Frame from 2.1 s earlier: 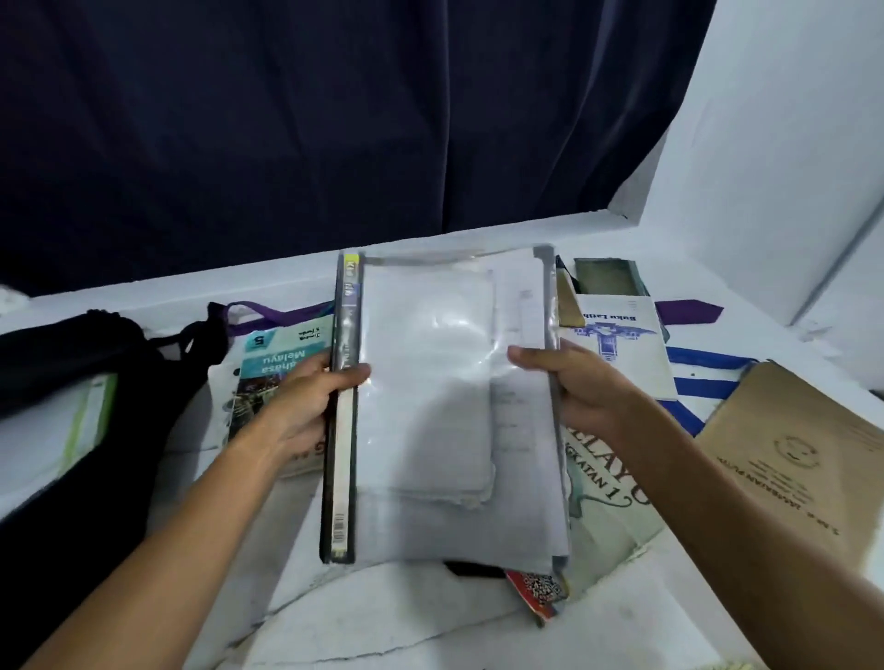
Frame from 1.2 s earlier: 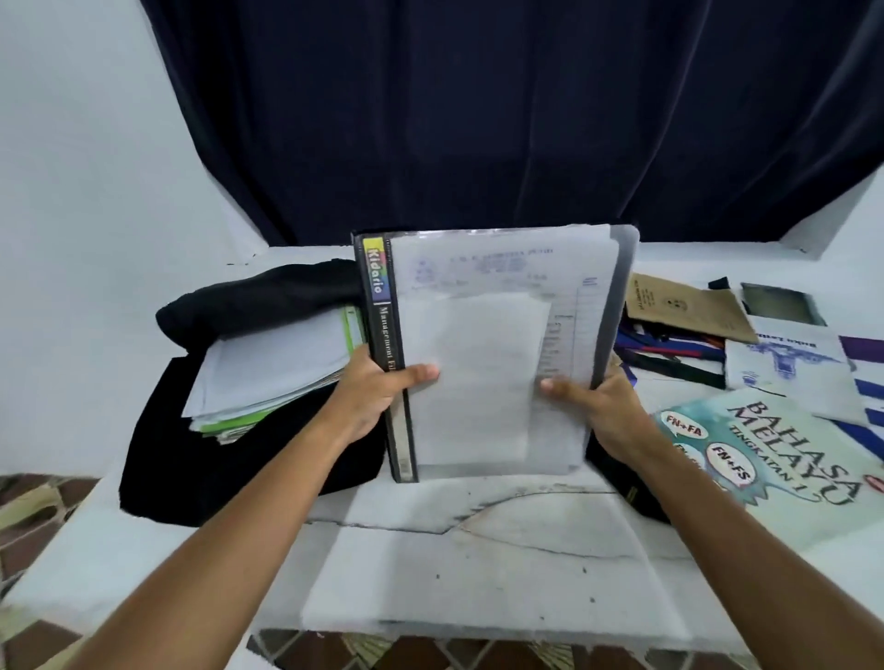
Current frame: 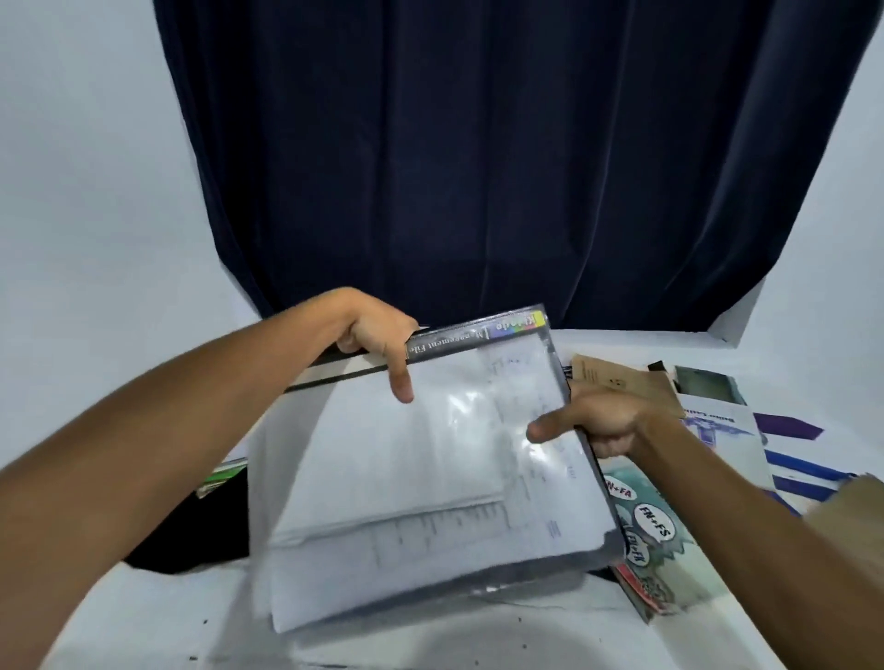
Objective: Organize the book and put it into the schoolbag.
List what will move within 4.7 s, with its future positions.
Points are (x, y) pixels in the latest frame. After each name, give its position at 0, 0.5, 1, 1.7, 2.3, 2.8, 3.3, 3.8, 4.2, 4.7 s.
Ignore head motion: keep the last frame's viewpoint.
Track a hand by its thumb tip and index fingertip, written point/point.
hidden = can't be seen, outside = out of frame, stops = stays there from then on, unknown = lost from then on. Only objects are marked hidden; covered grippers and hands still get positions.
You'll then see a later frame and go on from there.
clear plastic document folder: (435, 470) (372, 451) (302, 446) (273, 426) (266, 403) (259, 410) (254, 428) stops
black backpack: (200, 532) (200, 532) (212, 475) (190, 462) (194, 448) (197, 452) (197, 408) (305, 386) stops
left hand: (402, 415)/(409, 382) (294, 345)/(285, 331) (232, 372)/(225, 355) (248, 337)/(225, 341) (245, 331)/(218, 332) (244, 358)/(209, 359) (328, 356)/(330, 355) (468, 426)/(457, 402) (459, 427)/(446, 411) (442, 402)/(443, 398)
right hand: (528, 441)/(510, 426) (438, 463)/(431, 440) (327, 465)/(355, 454) (286, 443)/(294, 425) (247, 419)/(267, 409) (232, 415)/(242, 416) (296, 388)/(282, 396) (527, 429)/(521, 426) (517, 433)/(522, 430) (485, 393)/(473, 398)

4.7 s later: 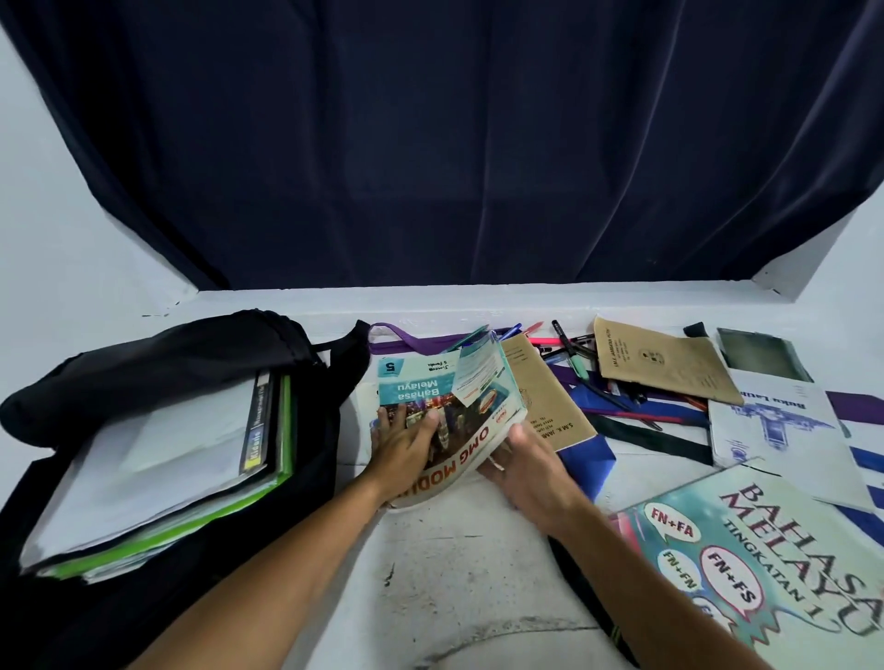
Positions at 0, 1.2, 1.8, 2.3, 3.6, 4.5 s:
black backpack: (166, 477) (117, 563) (68, 574) (71, 551) (130, 513) (360, 394)
OMG Modul workbook: (445, 414) (151, 393) (7, 479) (65, 443) (67, 442) hidden
Bahasa Melayu textbook: (753, 566) (753, 566) (753, 566) (753, 566) (753, 566) (712, 566)
left hand: (432, 412)/(434, 396) (152, 393)/(135, 360) (151, 322)/(113, 335) (131, 327)/(85, 322) (146, 379)/(96, 377) (685, 520)/(688, 490)
right hand: (499, 419)/(476, 407) (275, 430)/(291, 383) (165, 511)/(205, 445) (193, 467)/(205, 430) (115, 453)/(132, 450) outside/(877, 584)

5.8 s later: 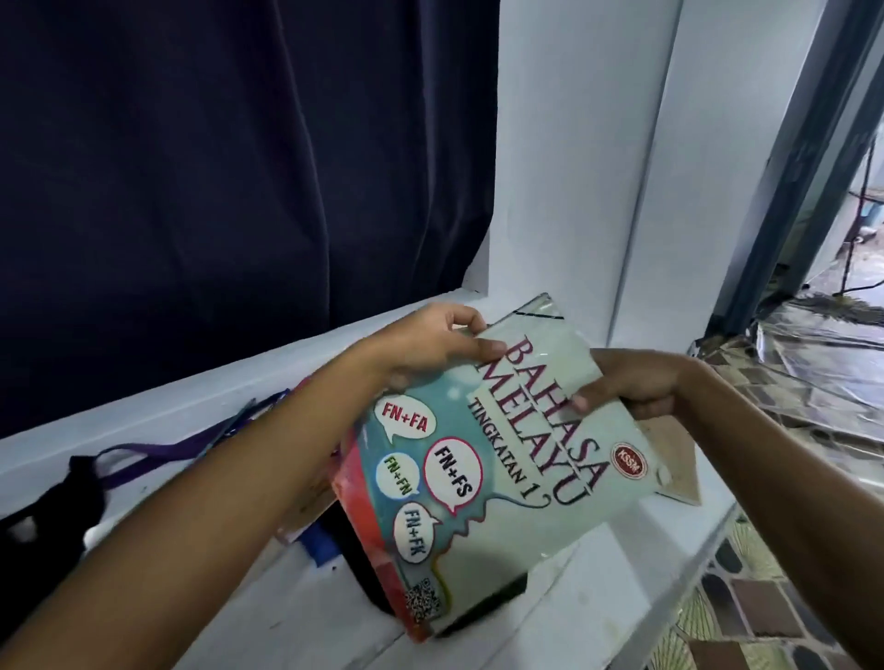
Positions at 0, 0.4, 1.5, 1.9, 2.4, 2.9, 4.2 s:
black backpack: (41, 546) (41, 546) outside outside outside outside outside
Bahasa Melayu textbook: (483, 456) (144, 476) outside outside outside outside outside
white Matematik book: (150, 580) (150, 580) (150, 580) (150, 580) (150, 580) (150, 580) (182, 547)
left hand: (501, 354)/(486, 349) (264, 328)/(255, 324) outside outside outside outside (227, 554)/(203, 533)
right hand: (578, 421)/(526, 404) (326, 432)/(283, 386) outside outside outside outside (281, 523)/(268, 522)

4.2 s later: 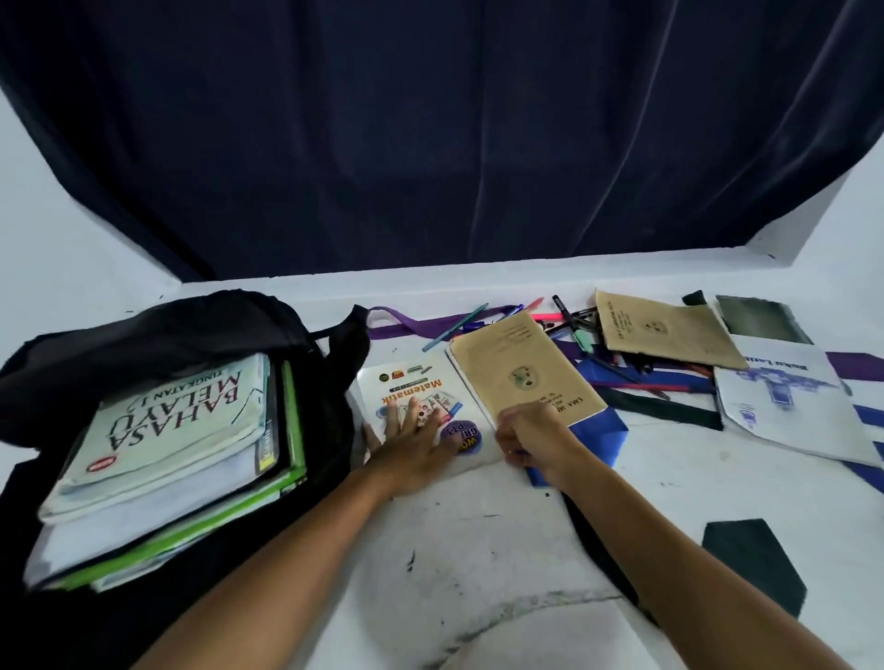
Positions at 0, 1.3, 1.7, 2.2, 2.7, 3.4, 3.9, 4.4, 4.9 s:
black backpack: (173, 470) (167, 499) (161, 516) (134, 517) (135, 504) (225, 450) stops
white Matematik book: (421, 410) (342, 294) (179, 424) (180, 380) (167, 387) (170, 401) stops
brown exercise book: (525, 373) (525, 373) (525, 373) (525, 373) (525, 373) (523, 378) (520, 382) (494, 392) (469, 460)
left hand: (461, 435)/(438, 406) (173, 366)/(145, 317) (133, 322)/(88, 330) (129, 315)/(74, 318) (143, 335)/(87, 336) (505, 396)/(488, 367) (514, 393)/(477, 381) (511, 461)/(472, 388) (504, 498)/(483, 455)
right hand: (509, 431)/(503, 425) (402, 326)/(400, 283) (242, 437)/(248, 389) (183, 415)/(207, 371) (139, 404)/(158, 387) (591, 389)/(585, 386) (568, 393)/(579, 393) (540, 414)/(529, 386) (537, 468)/(526, 469)

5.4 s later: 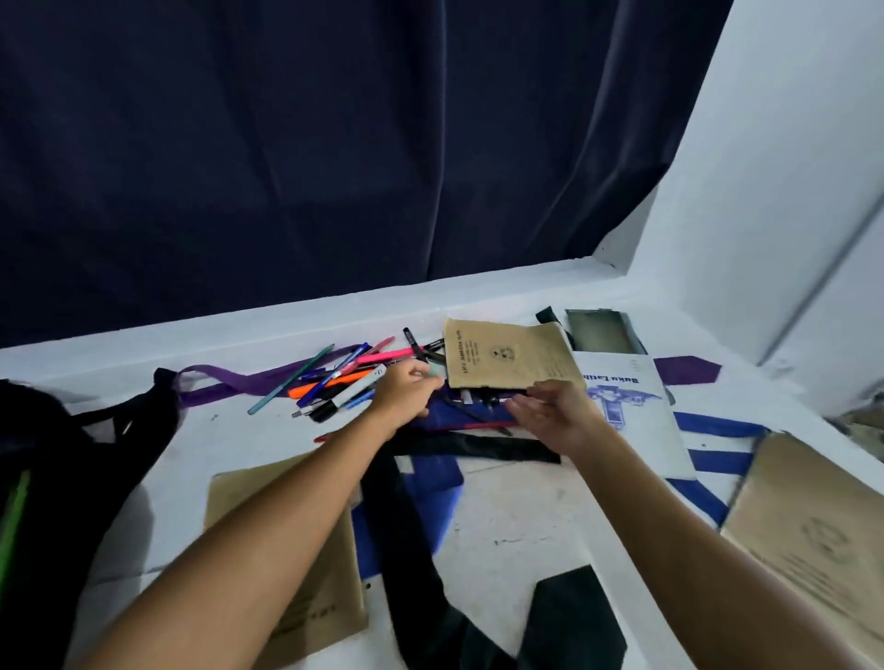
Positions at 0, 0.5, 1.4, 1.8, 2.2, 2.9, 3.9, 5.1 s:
brown exercise book: (508, 355) (516, 351) (303, 473) (273, 552) (288, 551) (288, 551) (288, 551) hidden
brown exercise book: (815, 539) (815, 539) (815, 539) (815, 539) (815, 539) (848, 550) (701, 419) (281, 542)
left hand: (440, 380)/(435, 378) (472, 367)/(465, 364) (230, 441)/(241, 475) (236, 510)/(208, 557) (350, 455)/(330, 449) (816, 495)/(779, 470) (634, 395)/(631, 400) (329, 442)/(310, 416)
right hand: (527, 392)/(520, 391) (526, 371)/(520, 371) (369, 467)/(346, 443) (345, 525)/(336, 510) (410, 452)/(409, 460) outside (770, 450)/(754, 402) (380, 466)/(391, 446)

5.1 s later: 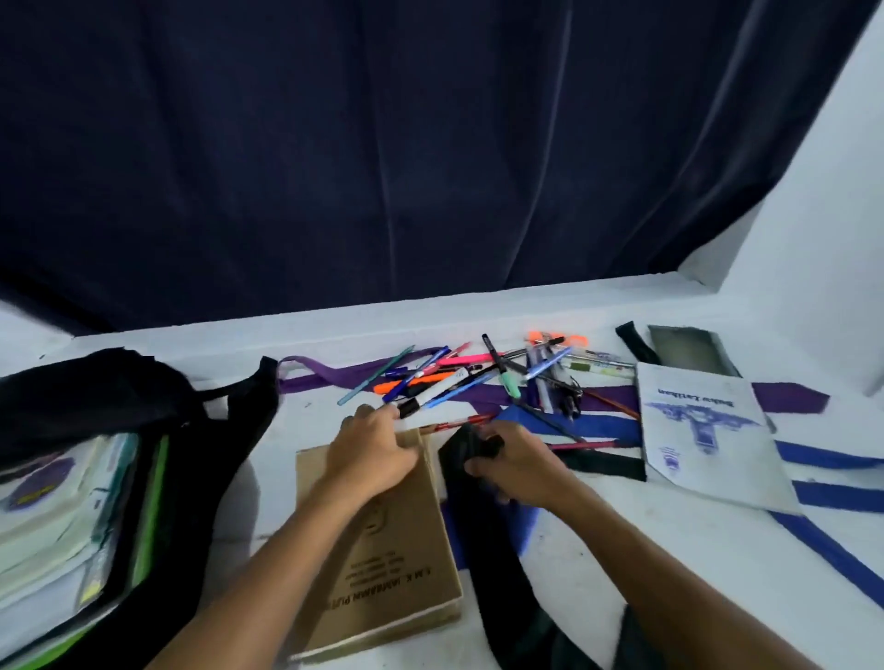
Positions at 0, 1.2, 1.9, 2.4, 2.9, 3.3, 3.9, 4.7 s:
brown exercise book: (376, 539) (376, 539) (376, 539) (376, 539) (396, 619) (497, 561) (448, 520) (295, 559)
white Buku Latihan exercise book: (707, 435) (715, 385) (382, 503) (366, 525) (362, 521) (405, 503) (422, 433) (300, 443)
left hand: (423, 437)/(403, 411) (664, 379)/(658, 395) (352, 493)/(332, 503) (324, 515)/(315, 539) (319, 494)/(302, 542) (362, 436)/(304, 398) (373, 446)/(368, 421) (232, 438)/(232, 415)
right hand: (469, 465)/(479, 446) (758, 397)/(748, 368) (438, 489)/(447, 490) (434, 490)/(437, 499) (389, 501)/(400, 481) (441, 481)/(407, 439) (521, 345)/(463, 384) (369, 469)/(353, 401)

